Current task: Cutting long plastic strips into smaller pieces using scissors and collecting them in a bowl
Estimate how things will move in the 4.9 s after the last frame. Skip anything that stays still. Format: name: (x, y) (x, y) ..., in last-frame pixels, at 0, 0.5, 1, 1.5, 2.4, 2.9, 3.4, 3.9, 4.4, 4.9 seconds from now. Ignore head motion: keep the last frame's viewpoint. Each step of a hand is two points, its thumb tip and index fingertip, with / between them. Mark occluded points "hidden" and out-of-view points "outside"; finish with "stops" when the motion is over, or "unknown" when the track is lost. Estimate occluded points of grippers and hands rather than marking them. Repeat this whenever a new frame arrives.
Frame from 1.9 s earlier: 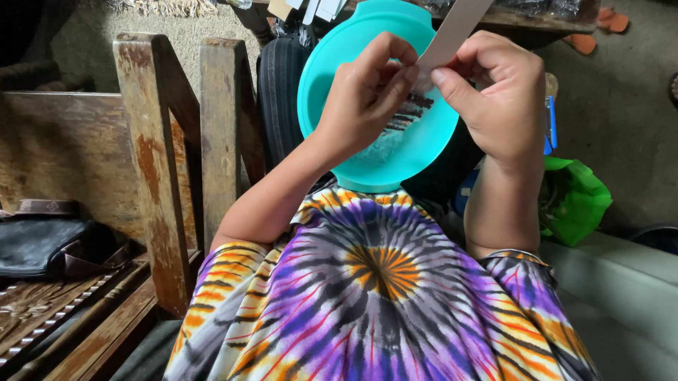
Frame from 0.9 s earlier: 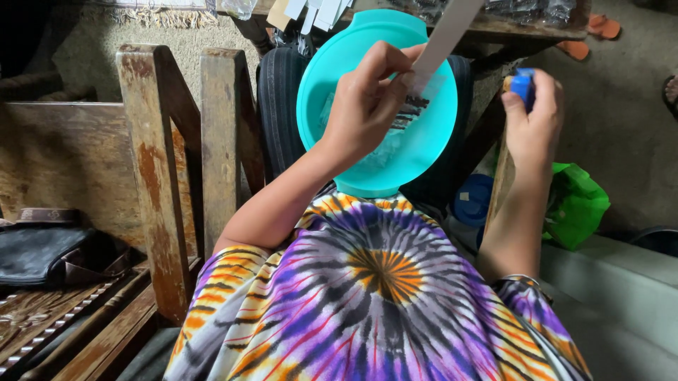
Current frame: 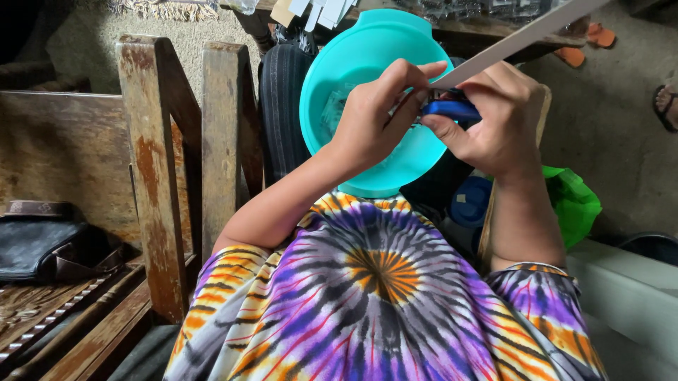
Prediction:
blue stapler: (450, 108) (460, 102) (524, 111) (534, 124) stops
cardboard strip with peppercorn packets: (434, 87) (434, 88) (398, 81) (408, 70) (429, 75) (443, 82) (422, 103) (451, 116) (520, 125) (522, 119)
left hand: (423, 93)/(417, 95) (442, 142)/(435, 59) (396, 90)/(402, 60) (403, 59)/(410, 36) (421, 136)/(425, 62) (411, 149)/(424, 82) (415, 126)/(418, 81) (431, 164)/(431, 113) (402, 162)/(417, 144) (376, 106)/(394, 108)
right hand: (422, 117)/(442, 88) (434, 107)/(451, 87) (505, 108)/(540, 98) (498, 136)/(479, 96) (404, 152)/(423, 108) (445, 134)/(435, 106) (412, 148)/(411, 136) (458, 114)/(466, 108) (561, 100)/(577, 92) (545, 111)/(556, 108)

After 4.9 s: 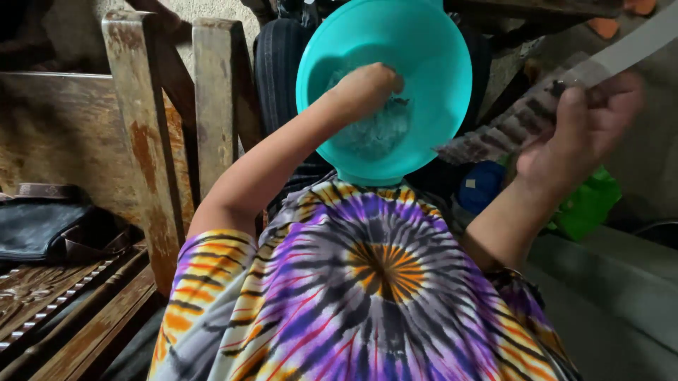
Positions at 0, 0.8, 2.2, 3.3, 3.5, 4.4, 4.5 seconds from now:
cardboard strip with peppercorn packets: (540, 109) (549, 111) (431, 51) stops
small clear peppercorn packet: hidden hidden (368, 91) (403, 99) (404, 100) (416, 107) (416, 108)
left hand: (382, 87)/(401, 89) (356, 96)/(362, 88) (366, 69)/(373, 75) (399, 90)/(418, 30) (404, 92)/(415, 25) (406, 94)/(399, 99) (409, 95)/(411, 96)
right hand: (568, 99)/(582, 96) (578, 98)/(609, 67) (462, 19)/(480, 12) (415, 87)/(420, 94) (414, 86)/(420, 92) (434, 100)/(447, 99) (435, 103)/(448, 93)

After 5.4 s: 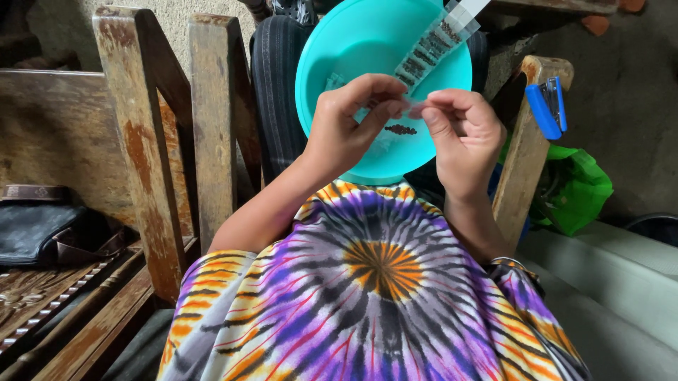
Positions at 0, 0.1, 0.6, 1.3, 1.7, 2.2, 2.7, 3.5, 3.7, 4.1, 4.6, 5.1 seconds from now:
small clear peppercorn packet: (404, 121) (405, 119) (407, 131) (399, 125) (404, 127) (404, 135) (407, 122) (409, 124) (410, 131) (424, 134) (431, 132) (489, 101)
left hand: (397, 100)/(405, 93) (403, 104)/(408, 95) (405, 120)/(411, 120) (392, 114)/(392, 119) (393, 138)/(411, 129) (385, 125)/(402, 123) (396, 122)/(402, 112) (410, 122)/(414, 112) (408, 122)/(411, 119) (415, 131)/(417, 132) (426, 127)/(430, 128) (388, 59)/(381, 60)
right hand: (427, 106)/(434, 99) (426, 107)/(431, 100) (417, 113)/(419, 118) (407, 113)/(408, 119) (426, 114)/(422, 116) (422, 118)/(430, 106) (415, 121)/(423, 111) (420, 118)/(423, 116) (415, 121)/(418, 120) (435, 120)/(431, 121) (432, 120)/(431, 118) (517, 93)/(513, 108)

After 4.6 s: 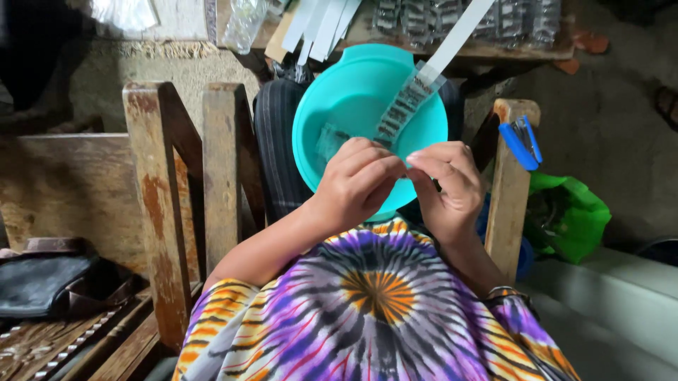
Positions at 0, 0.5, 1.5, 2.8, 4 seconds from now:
blue stapler: (520, 143) (520, 143) hidden hidden (523, 107)
cardboard strip with peppercorn packets: (411, 96) (411, 96) (464, 105) (456, 104) (437, 99)
small clear peppercorn packet: (407, 173) (461, 143) (479, 91) (466, 92) (446, 99)
left hand: (400, 169)/(405, 170) (371, 113)/(364, 114) (449, 95)/(505, 75) (454, 78)/(458, 75) (424, 83)/(431, 79)
right hand: (408, 163)/(407, 161) (484, 135)/(483, 148) (498, 74)/(501, 80) (490, 74)/(497, 79) (513, 121)/(517, 86)

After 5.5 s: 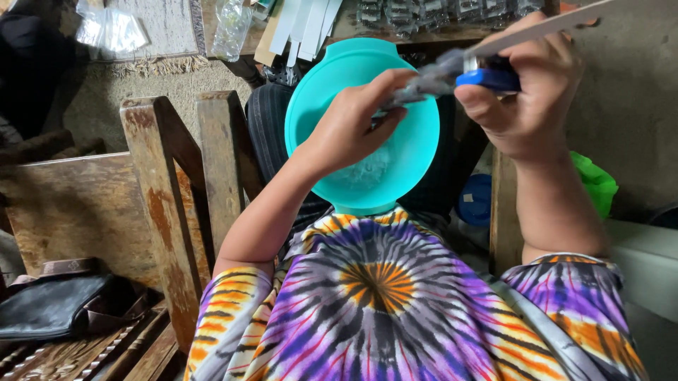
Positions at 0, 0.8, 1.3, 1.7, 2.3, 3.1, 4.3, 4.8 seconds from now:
blue stapler: (488, 76) (517, 100) (520, 111) stops
cardboard strip with peppercorn packets: (440, 73) (370, 88) (374, 88) (392, 79) (396, 83) (402, 89) (427, 63) (404, 62)
small clear peppercorn packet: (451, 64) (366, 41) (373, 38) hidden hidden (407, 46) hidden hidden
left hand: (401, 112)/(417, 82) (369, 78)/(372, 40) (365, 61)/(381, 50) (381, 131)/(379, 64) (395, 144)/(396, 67) (398, 119)/(407, 98) (388, 169)/(383, 145) (373, 156)/(373, 162)
right hand: (463, 94)/(480, 67) (496, 101)/(540, 83) (390, 174)/(390, 142) (401, 156)/(413, 140) (432, 160)/(418, 116) (419, 149)/(424, 123) (461, 50)/(469, 43) (416, 52)/(423, 46)

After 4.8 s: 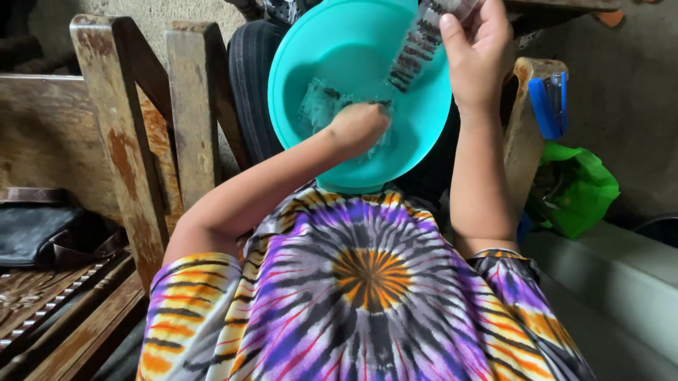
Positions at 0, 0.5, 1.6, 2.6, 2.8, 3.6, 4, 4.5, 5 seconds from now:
cardboard strip with peppercorn packets: (427, 34) (448, 18) (364, 47) stops
small clear peppercorn packet: hidden (381, 105) (328, 89) (373, 90) (381, 96) (388, 134) (386, 135) (378, 128) (377, 125)
left hand: (374, 128)/(372, 135) (377, 114)/(370, 111) (328, 74)/(330, 81) (365, 106)/(363, 64) (374, 107)/(368, 63) (375, 123)/(372, 128) (378, 126)/(379, 124) (363, 110)/(367, 113) (367, 114)/(373, 102)
right hand: (445, 16)/(456, 9) (470, 11)/(480, 9) (423, 42)/(448, 3) (372, 101)/(377, 103) (381, 104)/(390, 108) (407, 119)/(415, 120) (405, 128)/(415, 117) (391, 112)/(392, 112) (394, 112)/(397, 108)

